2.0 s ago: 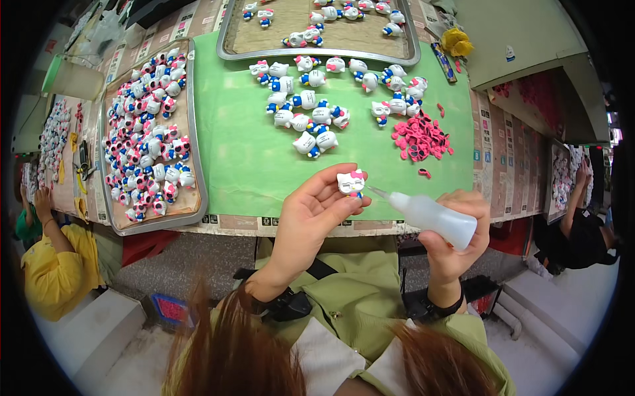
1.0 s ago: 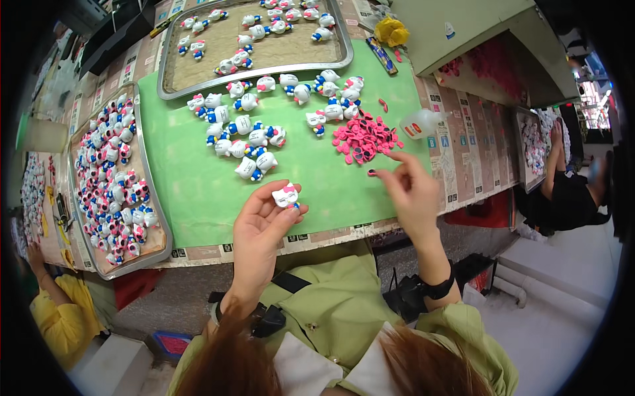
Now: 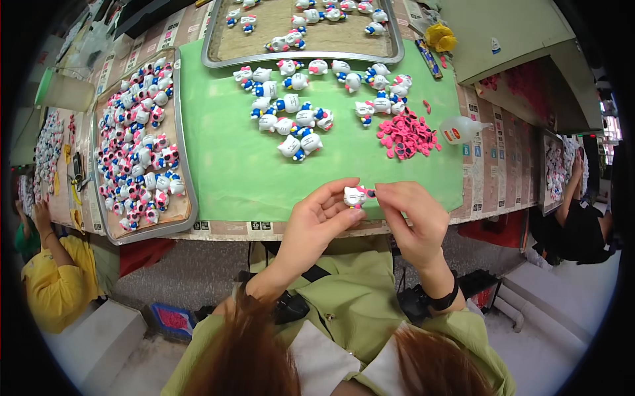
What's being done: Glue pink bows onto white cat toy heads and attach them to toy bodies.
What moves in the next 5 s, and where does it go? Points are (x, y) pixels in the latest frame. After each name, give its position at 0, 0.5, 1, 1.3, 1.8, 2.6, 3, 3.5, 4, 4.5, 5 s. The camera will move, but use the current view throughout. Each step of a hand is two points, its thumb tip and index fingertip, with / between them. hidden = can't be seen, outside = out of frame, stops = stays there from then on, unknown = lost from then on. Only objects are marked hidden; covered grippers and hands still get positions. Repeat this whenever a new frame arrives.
white cat toy with blue body: (355, 197) (354, 197) (363, 221) (366, 227) (363, 218) (348, 208) (160, 154) hidden hidden hidden hidden
translucent glue bottle: (461, 130) (461, 130) (461, 130) (461, 130) (461, 130) (461, 130) (461, 130) (461, 128) (410, 206) (416, 224) (409, 221)
pink toy sunglasses: (371, 193) (354, 203) (359, 228) (361, 234) (359, 226) (341, 205) hidden hidden hidden hidden hidden
white cat toy with blue body: (291, 148) (291, 148) (291, 148) (291, 148) (291, 148) (291, 148) (291, 148) (273, 156) (328, 182) (334, 188) (337, 189)
left hand: (359, 210)/(359, 183) (353, 214)/(355, 184) (358, 230)/(364, 210) (361, 235)/(367, 218) (356, 229)/(360, 204) (339, 201)/(358, 194) (174, 147)/(162, 137) (294, 167)/(278, 145) (327, 197)/(328, 162) (338, 203)/(336, 171) (341, 205)/(338, 172)
right hand: (384, 202)/(383, 191) (374, 220)/(366, 199) (369, 227)/(371, 209) (368, 233)/(374, 217) (364, 230)/(369, 203) (348, 224)/(356, 199) (432, 187)/(459, 162) (455, 132)/(464, 117) (394, 226)/(424, 192) (390, 244)/(428, 212) (384, 241)/(422, 208)

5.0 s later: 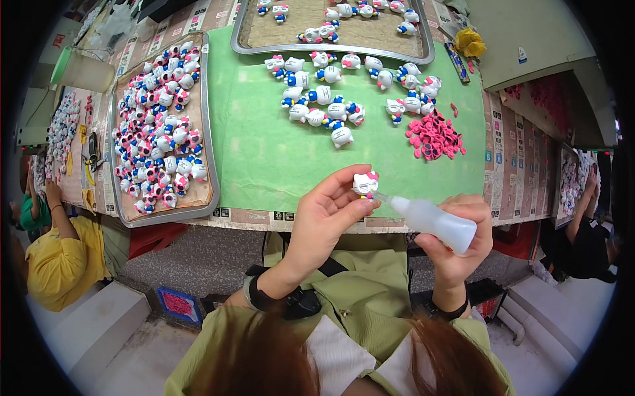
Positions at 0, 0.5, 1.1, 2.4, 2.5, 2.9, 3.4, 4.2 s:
translucent glue bottle: (436, 222) (441, 224) (448, 220) (493, 140) stops
white cat toy with blue body: (365, 184) (364, 185) (363, 183) (353, 176) (352, 176) (346, 177) (386, 199) (373, 189)
pile of pink toy sunglasses: (435, 137) (435, 137) (435, 137) (429, 134) (421, 136) stops
left hand: (368, 201)/(367, 167) (368, 202)/(366, 166) (365, 199)/(363, 165) (354, 189)/(349, 158) (352, 190)/(348, 159) (348, 192)/(345, 163) (385, 216)/(385, 188) (367, 204)/(370, 173)
right hand: (409, 239)/(448, 209) (413, 242)/(451, 211) (423, 237)/(462, 208) (444, 155)/(447, 141) (432, 160)/(433, 143) (426, 161)/(427, 152) (397, 198)/(393, 178) (388, 184)/(390, 172)

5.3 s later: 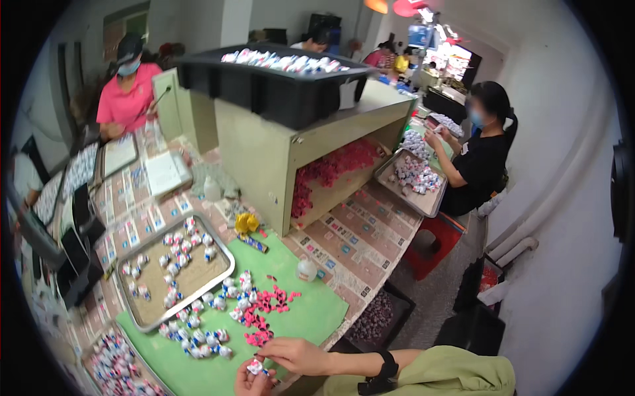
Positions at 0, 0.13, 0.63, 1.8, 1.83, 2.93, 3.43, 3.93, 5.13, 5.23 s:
translucent glue bottle: (307, 269) (307, 269) (307, 269) (307, 269) (307, 269) (307, 269) (307, 269) (307, 269) (304, 298) (294, 327)
white cat toy with blue body: (256, 367) (254, 370) (260, 366) (267, 375) (267, 373) (268, 375) (267, 372) (268, 367) hidden hidden
white cat toy with blue body: (224, 351) (224, 351) (224, 351) (224, 351) (224, 351) (224, 351) (224, 351) (224, 351) (215, 372) (228, 373)
pink toy sunglasses: (260, 356) (254, 354) (261, 367) hidden hidden (270, 380) (262, 374) (267, 368) hidden hidden
left hand: (262, 373)/(255, 358) (261, 376)/(249, 361) (270, 374)/(255, 354) (272, 382)/(261, 368) (271, 381)/(261, 366) (274, 380)/(259, 366) (261, 378)/(261, 362) (252, 371)/(262, 360) (209, 370)/(207, 357) (220, 371)/(220, 357)
right hand: (272, 357)/(260, 351) (274, 356)/(261, 352) (277, 364)/(263, 363) (280, 375)/(267, 367) (279, 375)/(266, 366) (277, 377)/(264, 369) (277, 375)/(264, 366) (277, 374)/(269, 360) (302, 309)/(296, 286) (297, 337)/(287, 314)

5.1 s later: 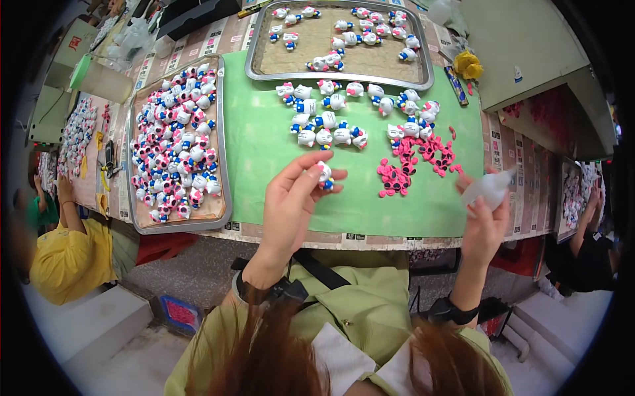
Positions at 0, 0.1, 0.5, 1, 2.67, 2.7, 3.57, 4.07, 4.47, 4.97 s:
translucent glue bottle: (487, 190) (456, 206) (438, 238) (429, 243) (486, 170) stops
white cat toy with blue body: (323, 175) (337, 188) (361, 200) (364, 206) (346, 195) (348, 195) (387, 222) (383, 218) (379, 212) (376, 210)
pink toy sunglasses: hidden hidden hidden hidden hidden hidden (398, 201) (393, 203) (399, 203) (378, 214)
left hand: (318, 168)/(327, 151) (330, 180)/(341, 163) (365, 216)/(361, 182) (370, 222)/(366, 190) (351, 208)/(346, 182) (351, 208)/(346, 182) (387, 237)/(392, 207) (382, 232)/(388, 204) (381, 226)/(382, 198) (378, 228)/(377, 199)
right hand: (475, 197)/(487, 170) (449, 219)/(458, 187) (417, 254)/(456, 226) (405, 263)/(446, 231) (479, 180)/(497, 177) (476, 183)/(494, 179) (401, 210)/(399, 196) (399, 210)/(399, 199) (401, 213)/(403, 195) (395, 231)/(387, 211)

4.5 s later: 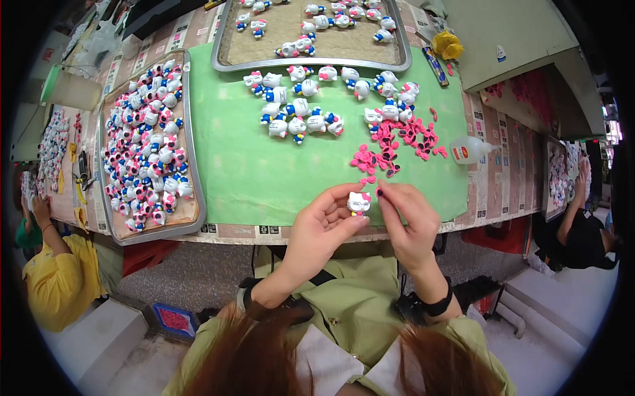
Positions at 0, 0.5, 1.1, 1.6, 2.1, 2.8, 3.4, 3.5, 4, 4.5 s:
white cat toy with blue body: (359, 203) (356, 202) (363, 211) (360, 215) (363, 210) (361, 204) (362, 203) (361, 204) (347, 205) (334, 201)
pink toy sunglasses: (380, 192) (358, 205) hidden hidden (361, 217) (356, 210) (357, 200) (355, 202) (343, 200) hidden
left hand: (363, 218)/(361, 187) (360, 220)/(356, 189) (358, 221)/(363, 197) (357, 225)/(362, 205) (360, 221)/(361, 193) (356, 218)/(360, 193) (342, 204)/(356, 185) (340, 201)/(357, 185) (335, 201)/(345, 187) (324, 196)/(335, 184)
right hand: (383, 202)/(383, 183) (378, 221)/(367, 201) (378, 220)/(373, 201) (374, 224)/(369, 205) (376, 220)/(375, 199) (373, 217)/(372, 196) (359, 222)/(371, 188) (359, 222)/(371, 189) (348, 223)/(360, 189) (335, 220)/(346, 184)

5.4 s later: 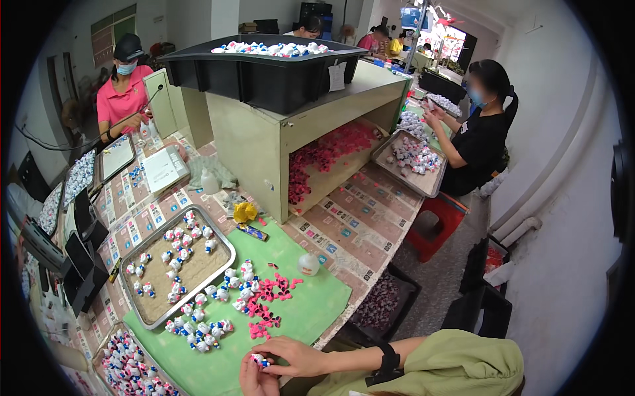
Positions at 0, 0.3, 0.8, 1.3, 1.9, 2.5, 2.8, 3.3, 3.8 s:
white cat toy with blue body: (261, 361) (261, 360) (260, 361) (258, 359) (258, 360) (261, 362) (210, 374) hidden hidden
left hand: (250, 362)/(259, 352) (251, 361)/(258, 351) (250, 361)/(259, 351) (249, 361)/(258, 350) (249, 360)/(257, 350) (251, 357)/(258, 347) (213, 378)/(205, 369) (180, 383)/(164, 372) (209, 351)/(200, 346)
right hand: (267, 368)/(255, 349) (267, 369)/(255, 350) (266, 368)/(254, 349) (268, 370)/(258, 352) (267, 370)/(257, 352) (268, 368)/(256, 352) (280, 361)/(267, 343) (283, 355)/(271, 341) (324, 274)/(332, 244)

